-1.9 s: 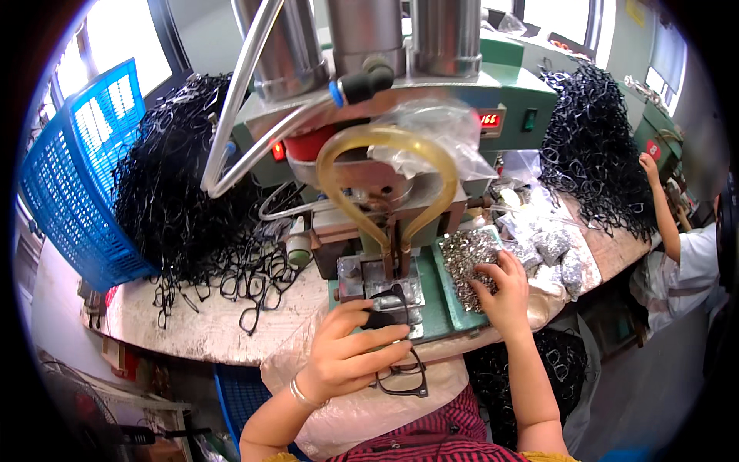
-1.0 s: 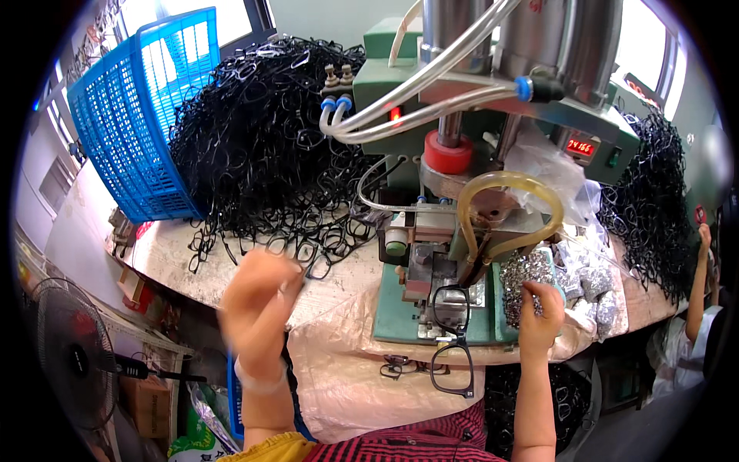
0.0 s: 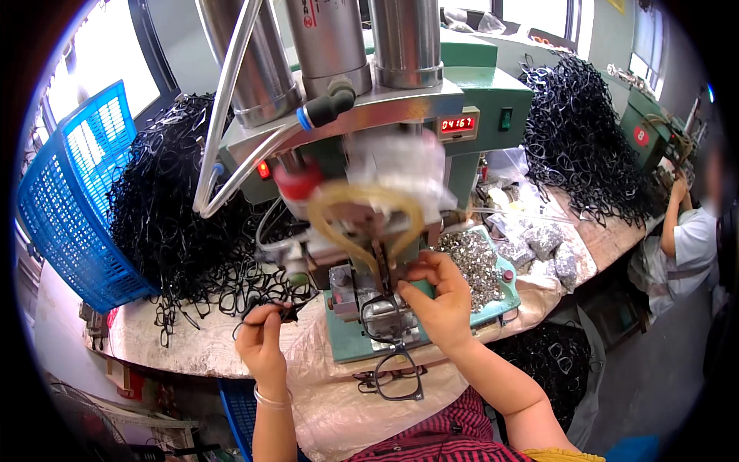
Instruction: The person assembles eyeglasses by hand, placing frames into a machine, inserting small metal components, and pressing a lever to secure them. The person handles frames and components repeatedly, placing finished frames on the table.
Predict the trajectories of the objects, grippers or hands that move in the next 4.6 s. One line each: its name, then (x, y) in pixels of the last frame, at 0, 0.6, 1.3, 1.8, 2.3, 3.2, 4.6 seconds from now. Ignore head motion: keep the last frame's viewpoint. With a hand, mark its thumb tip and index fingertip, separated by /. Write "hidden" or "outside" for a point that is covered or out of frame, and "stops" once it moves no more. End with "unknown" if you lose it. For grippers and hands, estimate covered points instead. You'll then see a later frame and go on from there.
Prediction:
black eyeglass frame: (263, 314) (290, 322) (379, 348) (390, 348) stops
black eyeglass frame: hidden hidden hidden hidden hidden (256, 307) (391, 349)
left hand: (271, 312)/(277, 308) (291, 328)/(290, 316) (380, 357)/(385, 349) (388, 359)/(402, 351) (262, 328)/(264, 325) (246, 306)/(249, 297) (348, 381)/(348, 375)
right hand: (399, 287)/(409, 262) (396, 290)/(407, 257) (402, 304)/(407, 257) (457, 284)/(458, 273) (512, 270)/(509, 262) (405, 289)/(410, 274) (462, 270)/(464, 261)

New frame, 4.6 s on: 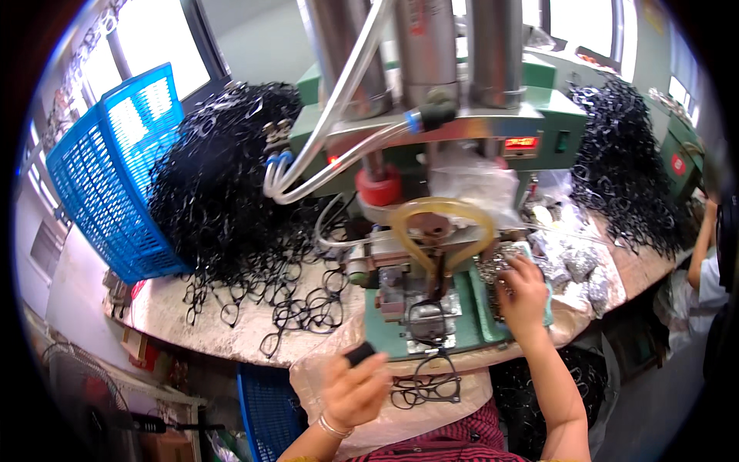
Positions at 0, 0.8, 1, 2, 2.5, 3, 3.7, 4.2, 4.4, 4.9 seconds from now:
black eyeglass frame: hidden (310, 297) (316, 291) (427, 345) (436, 355) (436, 355) (436, 355) (436, 355) hidden hidden
black eyeglass frame: hidden hidden hidden hidden hidden (231, 288) (312, 293) (336, 279) (420, 329) (429, 345)
left hand: (383, 378)/(386, 371) (288, 284)/(295, 290) (305, 280)/(306, 288) (434, 361)/(441, 350) (309, 344)/(306, 332) (235, 288)/(235, 296) (314, 282)/(318, 284) (339, 285)/(338, 279) (419, 353)/(423, 345) (421, 363)/(427, 355)
right hand: (503, 283)/(506, 275) (543, 317)/(546, 311) (479, 303)/(480, 296) (503, 295)/(512, 280) (528, 288)/(528, 283) (516, 287)/(516, 279) (451, 290)/(460, 261) (438, 301)/(456, 260) (491, 295)/(494, 280) (485, 275)/(486, 269)

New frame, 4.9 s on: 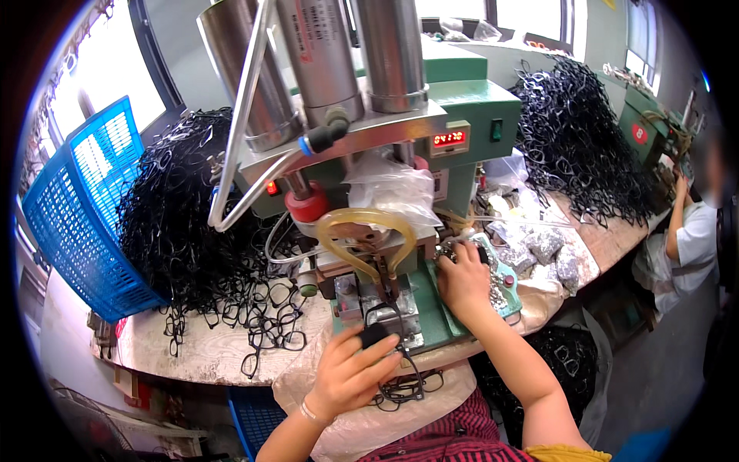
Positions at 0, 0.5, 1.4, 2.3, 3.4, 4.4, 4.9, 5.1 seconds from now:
black eyeglass frame: hidden hidden (293, 312) (395, 353) (392, 361) hidden hidden hidden
black eyeglass frame: hidden hidden hidden hidden (264, 294) (378, 343) (396, 349) (397, 353)
left hand: (389, 367)/(392, 360) (286, 286)/(282, 285) (287, 310)/(290, 309) (403, 361)/(406, 352) (260, 293)/(263, 301) (376, 363)/(378, 356) (377, 369)/(384, 366) (248, 378)/(242, 374)
right hand: (446, 272)/(446, 266) (462, 264)/(463, 261) (405, 295)/(416, 273) (458, 291)/(459, 286) (511, 301)/(510, 296) (451, 298)/(451, 281) (456, 280)/(461, 277) (500, 280)/(500, 273)

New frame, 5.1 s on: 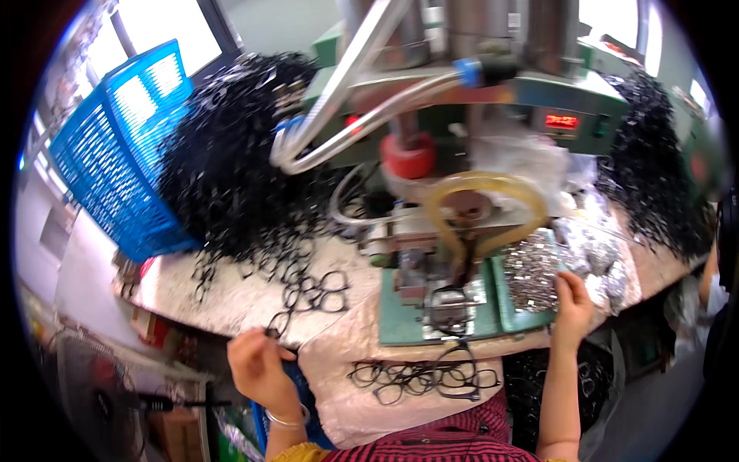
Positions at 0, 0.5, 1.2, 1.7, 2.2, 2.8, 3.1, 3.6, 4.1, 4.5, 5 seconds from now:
black eyeglass frame: (284, 313) (281, 317) (285, 310) (392, 347) (446, 338) (450, 340) (450, 340) (450, 340) hidden hidden hidden
black eyeglass frame: hidden hidden hidden (330, 269) (330, 269) (330, 269) (318, 293) (347, 300) (433, 318) (460, 336) (451, 342)
left hand: (277, 343)/(272, 339) (307, 297)/(301, 300) (309, 295)/(304, 299) (383, 349)/(391, 341) (429, 357)/(457, 344) (307, 279)/(304, 275) (291, 275)/(298, 285) (295, 283)/(315, 294) (444, 357)/(418, 343) (482, 383)/(462, 370) (451, 389)/(474, 378)
right hand: (554, 279)/(555, 271) (536, 274)/(535, 268) (468, 277)/(483, 249) (488, 286)/(493, 259) (528, 273)/(530, 268) (523, 271)/(525, 264) (562, 316)/(566, 310) (467, 278)/(489, 240) (484, 303)/(495, 264) (532, 279)/(539, 275) (528, 273)/(533, 270)

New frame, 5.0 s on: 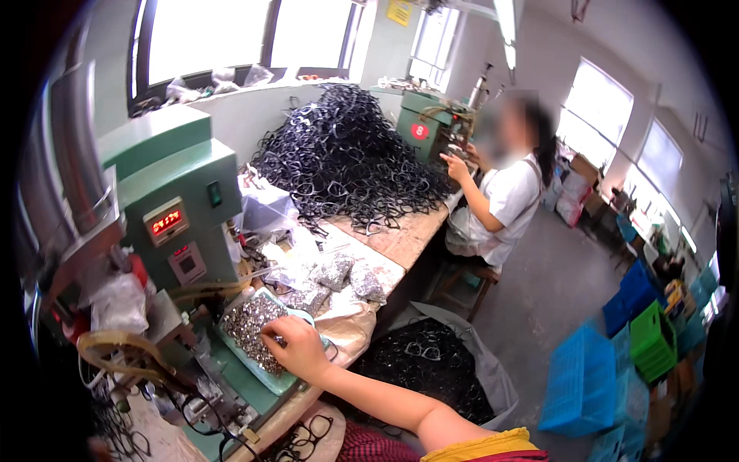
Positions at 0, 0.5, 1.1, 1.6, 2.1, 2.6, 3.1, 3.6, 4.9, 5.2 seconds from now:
black eyeglass frame: hidden hidden (134, 451) (113, 441) (231, 430) (239, 427) (242, 427) (242, 427) hidden hidden
black eyeglass frame: hidden hidden hidden hidden hidden hidden hidden (106, 413) (198, 439) (217, 437)
right hand: (264, 337)/(266, 331) (255, 338)/(250, 328) (216, 372)/(210, 357) (197, 392)/(193, 350) (273, 336)/(275, 328) (280, 308)/(277, 306) (268, 328)/(264, 321) (254, 348)/(250, 343) (254, 358)/(244, 344) (259, 339)/(258, 333)

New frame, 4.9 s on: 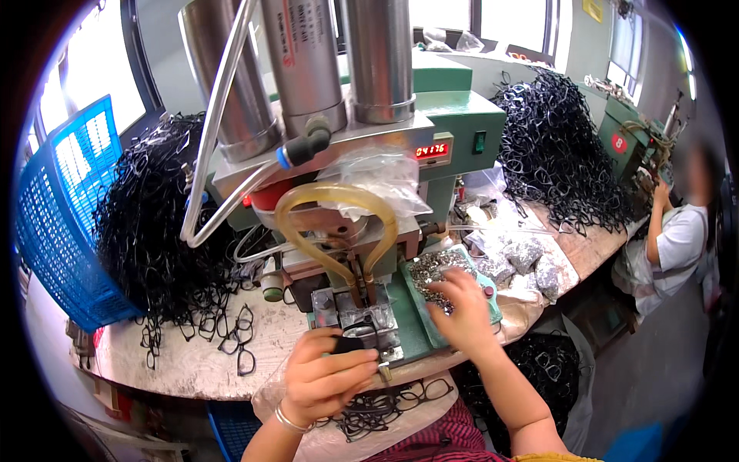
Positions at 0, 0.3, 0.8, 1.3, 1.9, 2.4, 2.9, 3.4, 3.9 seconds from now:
black eyeglass frame: hidden hidden hidden hidden (260, 327) (370, 360) (372, 365) (384, 364) (384, 364)
left hand: (367, 374)/(367, 367) (381, 374)/(383, 366) (282, 438)/(285, 419) (250, 334)/(238, 329) (256, 330)/(256, 329) (369, 373)/(372, 367) (364, 399)/(387, 384) (239, 356)/(234, 334) (235, 328)/(241, 330)
right hand: (433, 306)/(432, 290) (443, 290)/(445, 285) (481, 270)/(482, 268) (436, 287)/(435, 280) (383, 306)/(394, 278) (431, 306)/(432, 288) (442, 292)/(441, 287) (453, 285)/(452, 279) (455, 319)/(454, 312)

